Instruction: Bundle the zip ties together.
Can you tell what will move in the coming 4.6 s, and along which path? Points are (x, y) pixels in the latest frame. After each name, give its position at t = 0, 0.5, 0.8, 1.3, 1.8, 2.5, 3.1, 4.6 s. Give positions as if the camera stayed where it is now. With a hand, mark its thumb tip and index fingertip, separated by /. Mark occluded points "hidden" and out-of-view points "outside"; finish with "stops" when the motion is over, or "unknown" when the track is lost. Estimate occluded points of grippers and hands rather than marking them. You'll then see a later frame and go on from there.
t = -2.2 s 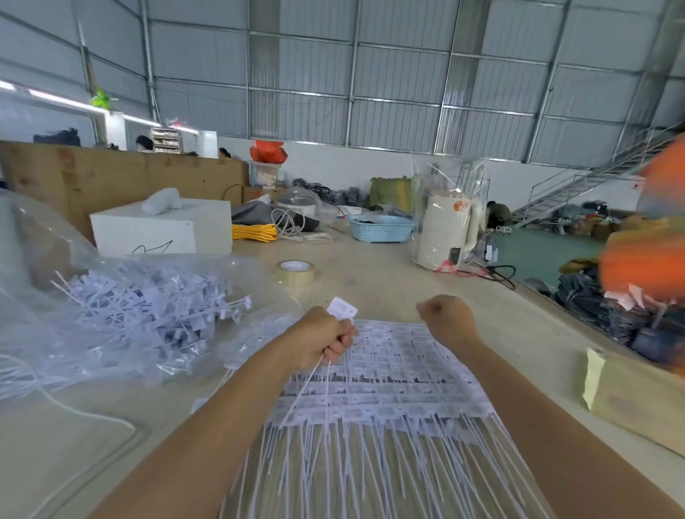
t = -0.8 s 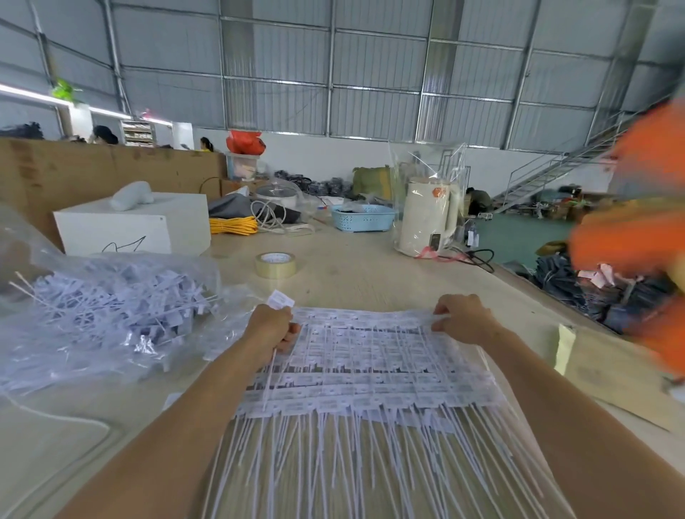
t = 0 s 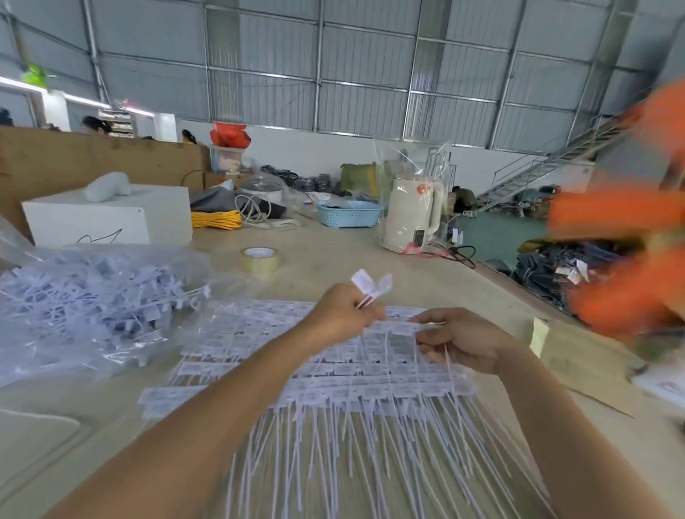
small bunch of white zip ties: (368, 291) (411, 297) (404, 295) (261, 293) (146, 292) hidden hidden hidden
set of white tag zip ties: (391, 332) hidden hidden hidden hidden hidden hidden (368, 289)
clear plastic bag of zip ties: (91, 303) (91, 303) (91, 303) (91, 303) (66, 304) (41, 299) (78, 303) (78, 303)
left hand: (379, 306)/(382, 315) (410, 289)/(400, 312) (414, 314)/(422, 320) (286, 296)/(286, 320) (117, 304)/(121, 313) (180, 310)/(165, 289) (310, 323)/(302, 332) (298, 289)/(292, 278)
right hand: (418, 341)/(407, 330) (410, 291)/(406, 279) (410, 287)/(397, 283) (272, 278)/(265, 288) (226, 281)/(226, 224) (246, 262)/(230, 236) (339, 300)/(332, 281) (456, 301)/(447, 288)

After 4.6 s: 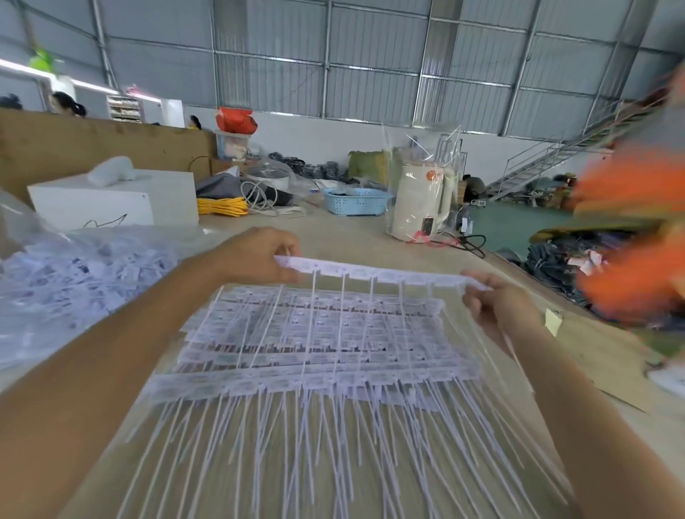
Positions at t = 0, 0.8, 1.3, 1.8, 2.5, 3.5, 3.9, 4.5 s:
set of white tag zip ties: (375, 276) (318, 307) (303, 335) (289, 337) (355, 317) (341, 328) (356, 313) (352, 326)
left hand: (303, 276)/(297, 265) (222, 310)/(213, 300) (346, 305)/(340, 312) (374, 311)/(355, 329) (375, 305)/(361, 317) (369, 310)/(354, 331) (364, 307)/(354, 314) (351, 322)/(372, 326)
right hand: (466, 291)/(458, 277) (414, 308)/(409, 320) (387, 315)/(387, 320) (375, 321)/(373, 329) (383, 310)/(381, 317) (373, 317)/(369, 318) (378, 310)/(377, 316) (371, 316)/(370, 321)

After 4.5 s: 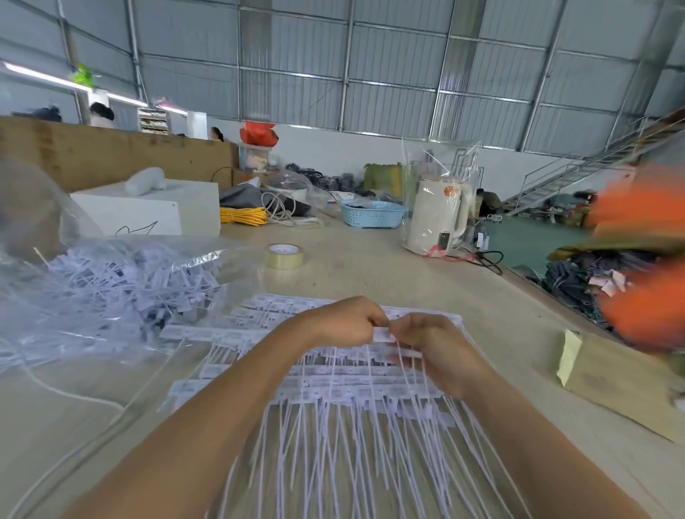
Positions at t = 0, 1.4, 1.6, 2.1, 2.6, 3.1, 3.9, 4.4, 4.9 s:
set of white tag zip ties: (369, 338) (380, 320) (373, 326) (377, 335) (381, 329) (473, 304) (356, 269) (172, 293) (195, 285)
clear plastic bag of zip ties: (123, 291) (123, 291) (123, 291) (123, 291) (123, 291) (123, 291) (123, 291) (90, 285) (84, 278)
left hand: (368, 334)/(388, 338) (378, 320)/(366, 324) (378, 320)/(373, 336) (369, 343)/(376, 315) (374, 323)/(361, 335) (385, 290)/(371, 309) (367, 281)/(373, 292) (128, 298)/(145, 310) (170, 284)/(171, 278)
right hand: (389, 329)/(388, 334) (396, 321)/(392, 324) (432, 310)/(431, 312) (381, 331)/(384, 335) (383, 332)/(387, 330) (463, 294)/(466, 293) (351, 245)/(349, 246) (225, 281)/(218, 276) (264, 279)/(262, 215)

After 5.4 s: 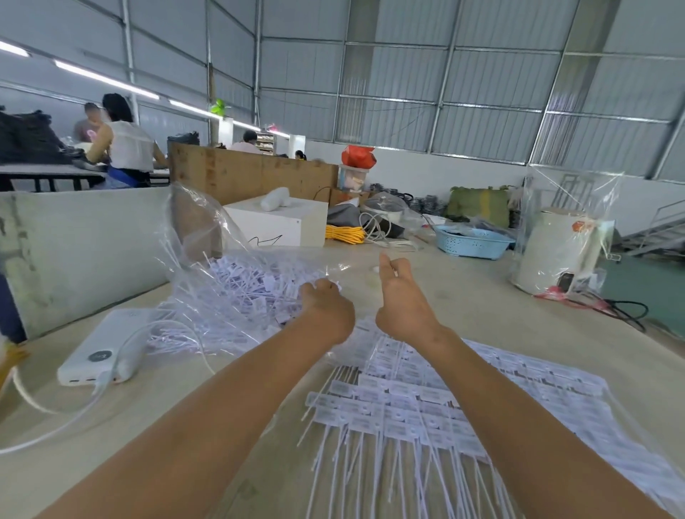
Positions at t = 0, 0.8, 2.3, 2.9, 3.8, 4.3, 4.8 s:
set of white tag zip ties: hidden (504, 400) (519, 391) (499, 395) (525, 383) (513, 363) (517, 381)
clear plastic bag of zip ties: (255, 294) (282, 304) stops
left hand: (330, 318)/(331, 304) (499, 399)/(470, 400) (541, 384)/(523, 402) (524, 360)/(512, 373) (521, 379)/(508, 384) (515, 343)/(519, 374) (506, 388)/(505, 366)
right hand: (387, 310)/(383, 248) (523, 393)/(510, 387) (582, 377)/(580, 384) (529, 386)/(537, 386) (526, 383)/(534, 392) (609, 362)/(620, 360) (530, 380)/(535, 383)

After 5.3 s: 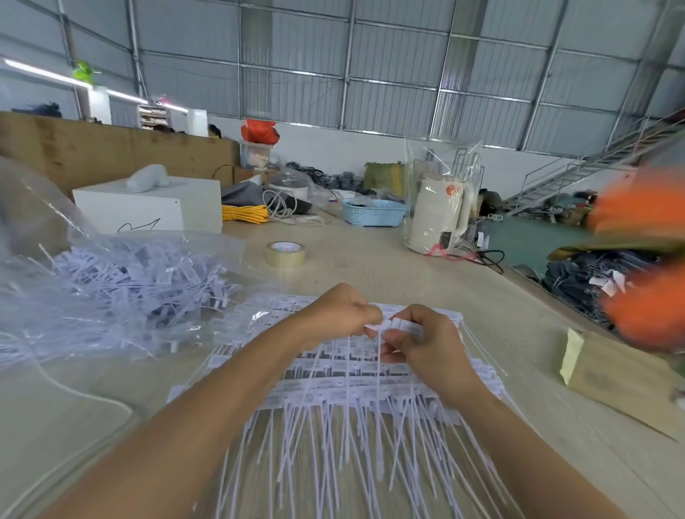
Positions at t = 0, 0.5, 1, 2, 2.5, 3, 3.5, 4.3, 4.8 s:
set of white tag zip ties: (385, 325) (373, 320) (374, 334) (388, 328) (362, 331) (398, 317) (399, 315) (463, 295) (415, 314)
left hand: (381, 319)/(370, 335) (378, 311)/(363, 313) (366, 319)/(373, 350) (376, 321)/(375, 331) (362, 326)/(382, 325) (387, 302)/(379, 305) (383, 311)/(377, 316) (389, 295)/(386, 299) (411, 311)/(399, 306)
right hand: (389, 330)/(389, 332) (418, 309)/(415, 307) (414, 312)/(406, 310) (388, 330)/(389, 328) (466, 284)/(465, 285) (393, 321)/(395, 320) (388, 315)/(399, 313) (460, 276)/(459, 267) (409, 305)/(401, 294)

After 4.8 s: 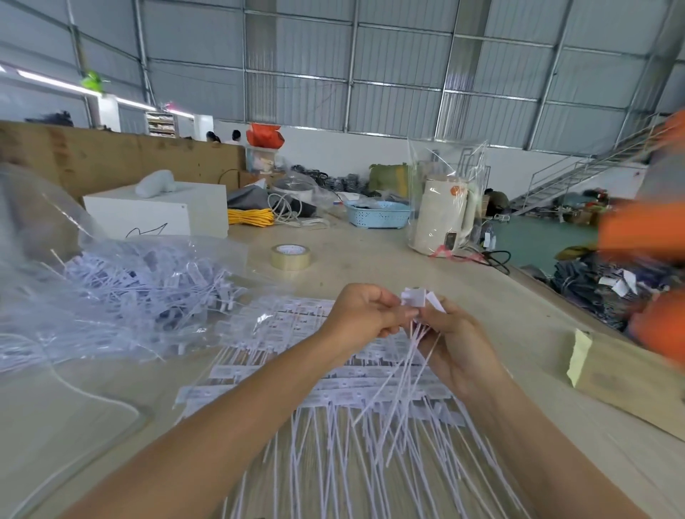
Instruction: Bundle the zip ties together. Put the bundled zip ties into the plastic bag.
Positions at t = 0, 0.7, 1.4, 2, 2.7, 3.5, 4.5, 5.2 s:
set of white tag zip ties: (418, 316) (447, 302) (285, 266) (166, 300) (204, 280) hidden hidden hidden
strip of white tag zip ties: hidden hidden hidden hidden hidden (370, 312) (386, 312) (405, 229)
clear plastic bag of zip ties: (139, 291) (139, 291) (139, 291) (113, 293) (103, 286) (154, 288) stops
left hand: (415, 313)/(403, 308) (446, 335)/(455, 298) (272, 281)/(275, 297) (149, 309)/(134, 313) (210, 303)/(196, 291) (373, 354)/(352, 346) (314, 300)/(306, 306) (398, 218)/(394, 219)
right hand: (413, 307)/(404, 296) (445, 284)/(439, 277) (274, 257)/(277, 246) (241, 286)/(237, 243) (246, 260)/(243, 194) (406, 318)/(403, 309) (440, 328)/(449, 340) (459, 320)/(478, 272)

